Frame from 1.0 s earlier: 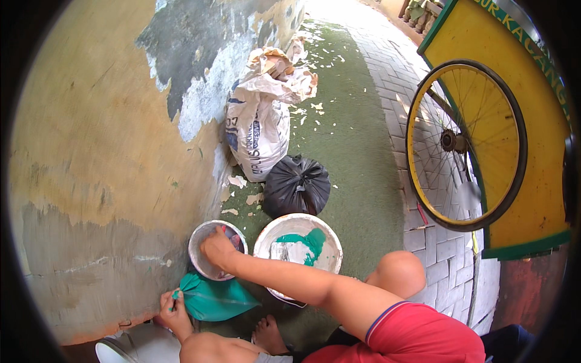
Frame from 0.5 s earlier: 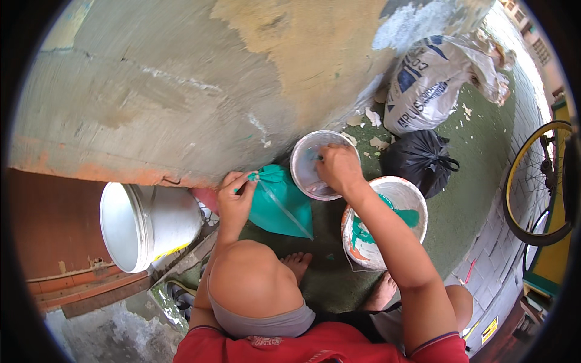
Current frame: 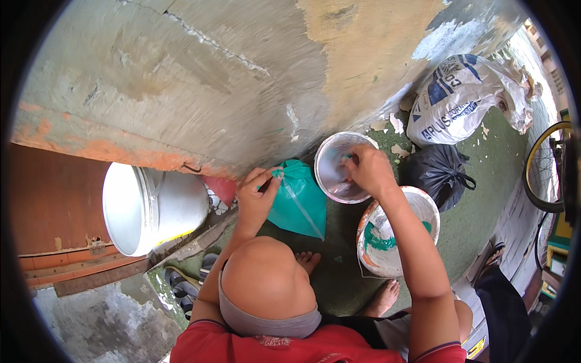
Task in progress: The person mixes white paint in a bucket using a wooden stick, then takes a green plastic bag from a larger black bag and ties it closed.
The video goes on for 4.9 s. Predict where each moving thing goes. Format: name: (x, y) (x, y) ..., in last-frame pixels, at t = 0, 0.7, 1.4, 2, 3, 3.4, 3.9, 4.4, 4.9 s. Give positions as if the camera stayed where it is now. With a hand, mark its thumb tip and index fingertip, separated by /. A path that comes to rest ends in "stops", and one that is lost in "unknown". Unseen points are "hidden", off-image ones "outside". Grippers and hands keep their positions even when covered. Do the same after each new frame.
left hand: (278, 177)/(277, 169) (281, 173)/(276, 162) (274, 177)/(270, 167) (272, 179)/(265, 170) (351, 180)/(358, 166) (330, 172)/(332, 165) (308, 194)/(318, 188) (351, 213)/(352, 217) (401, 232)/(409, 229)
right hand: (347, 162)/(351, 156) (331, 164)/(333, 156) (291, 170)/(291, 160) (290, 169)/(292, 162) (407, 205)/(409, 195) (356, 158)/(349, 164) (314, 158)/(313, 163) (361, 183)/(349, 190) (398, 244)/(398, 213)

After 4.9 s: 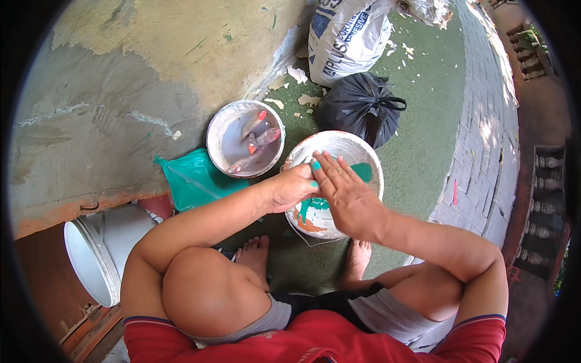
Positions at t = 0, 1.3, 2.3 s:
left hand: (331, 186)/(343, 178) (339, 181)/(336, 185) (320, 168)/(315, 167)
right hand: (333, 199)/(319, 165) (329, 164)/(326, 176) (331, 173)/(334, 173)

